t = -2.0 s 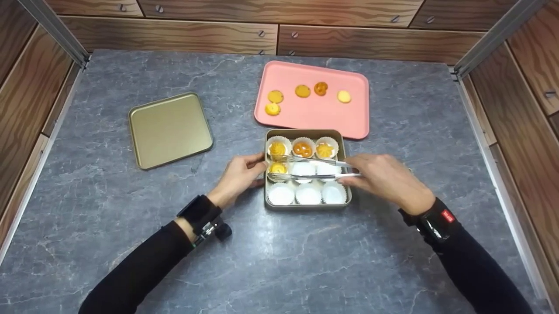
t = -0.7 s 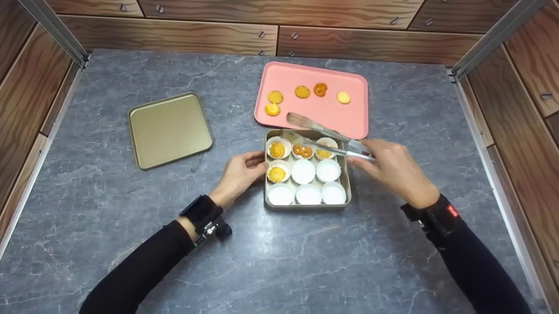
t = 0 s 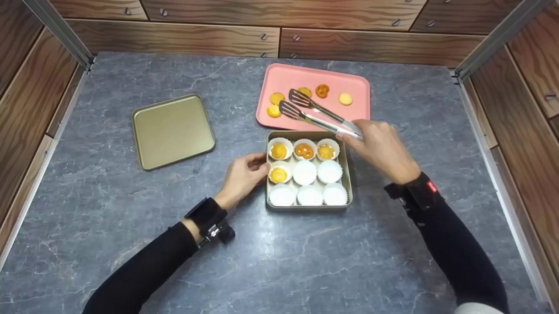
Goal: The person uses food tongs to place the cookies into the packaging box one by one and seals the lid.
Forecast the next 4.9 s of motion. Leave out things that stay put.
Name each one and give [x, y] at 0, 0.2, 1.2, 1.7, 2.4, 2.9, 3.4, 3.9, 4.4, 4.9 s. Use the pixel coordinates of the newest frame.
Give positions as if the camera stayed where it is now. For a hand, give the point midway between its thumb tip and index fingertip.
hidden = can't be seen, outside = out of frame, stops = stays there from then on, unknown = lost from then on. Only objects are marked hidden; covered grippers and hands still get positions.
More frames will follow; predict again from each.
metal food tongs: [325, 120] [319, 116] [306, 115] [306, 118] [307, 117] [312, 116] [318, 118] [325, 125] [336, 136] [339, 144]
yellow swirl cookie: [273, 111] [273, 111] [273, 111] [273, 111] [274, 112] [277, 108] [282, 105] [287, 108] [295, 119] [296, 129]
right hand: [350, 140] [346, 137] [328, 132] [328, 135] [328, 135] [334, 135] [342, 139] [350, 145] [359, 154] [362, 159]

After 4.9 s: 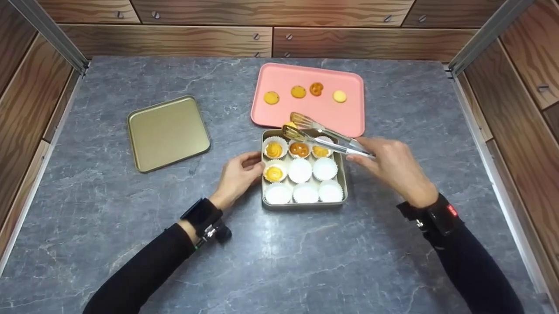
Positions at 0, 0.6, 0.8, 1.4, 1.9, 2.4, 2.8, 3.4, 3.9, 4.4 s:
metal food tongs: [333, 141] [338, 151] [341, 159] [347, 167] [348, 168] [344, 163] [343, 141] [351, 113] [349, 111] [345, 107]
yellow swirl cookie: [290, 127] [292, 143] [291, 153] [297, 167] [299, 169] [298, 174] stops
right hand: [356, 156] [363, 163] [365, 167] [370, 175] [371, 176] [368, 171] [367, 154] [374, 134] [370, 137] [366, 133]

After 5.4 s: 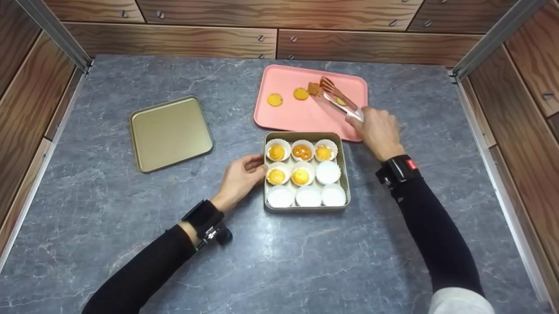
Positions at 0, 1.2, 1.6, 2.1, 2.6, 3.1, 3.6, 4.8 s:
metal food tongs: [341, 101] [349, 104] [354, 108] [355, 117] [359, 126] [363, 136] [369, 141] [378, 163]
brown pretzel cookie: [321, 88] [327, 89] [331, 92] [327, 98] [322, 105] [321, 115] [326, 120] [327, 153]
right hand: [360, 127] [368, 128] [373, 130] [376, 140] [380, 151] [386, 155] [392, 160] [400, 178]

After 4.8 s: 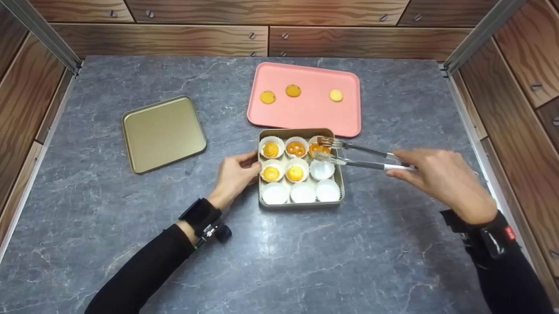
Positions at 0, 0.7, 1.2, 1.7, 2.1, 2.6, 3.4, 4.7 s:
metal food tongs: [371, 158] [373, 168] [370, 170] [368, 159] [364, 143] [370, 122] [365, 108] [362, 109]
brown pretzel cookie: [321, 149] [322, 162] [321, 169] stops
right hand: [393, 171] [394, 176] [390, 178] [387, 169] [385, 157] [390, 141] [387, 136] [381, 135]

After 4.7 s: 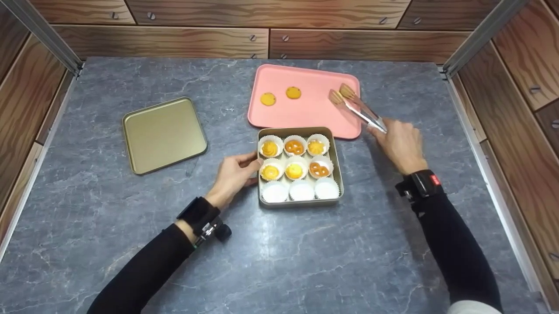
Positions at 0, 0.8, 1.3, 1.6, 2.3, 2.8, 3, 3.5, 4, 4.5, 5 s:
metal food tongs: [362, 111] [367, 116] [367, 121] [363, 125] [352, 143] [345, 155] [343, 158] [335, 172] [331, 180] [327, 184] [327, 185]
pale yellow round cookie: [342, 95] [345, 97] [340, 101] [335, 105] [308, 126] [297, 141] [295, 146] [285, 167] [278, 181] [274, 188] [274, 192]
right hand: [381, 137] [387, 141] [386, 142] [384, 147] [372, 159] [366, 168] [364, 171] [356, 181] [351, 188] [346, 190] [344, 190]

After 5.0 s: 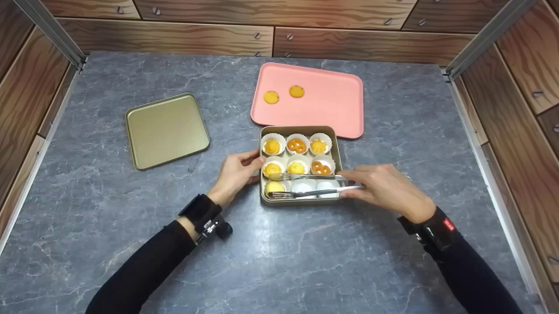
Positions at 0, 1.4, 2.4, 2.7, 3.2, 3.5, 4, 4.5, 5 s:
metal food tongs: [328, 184] [334, 116] [331, 100] [327, 100] [324, 101] [323, 102] [326, 103] stops
right hand: [345, 190] [356, 136] [351, 124] [348, 123] [345, 125] [344, 125] [346, 127] stops

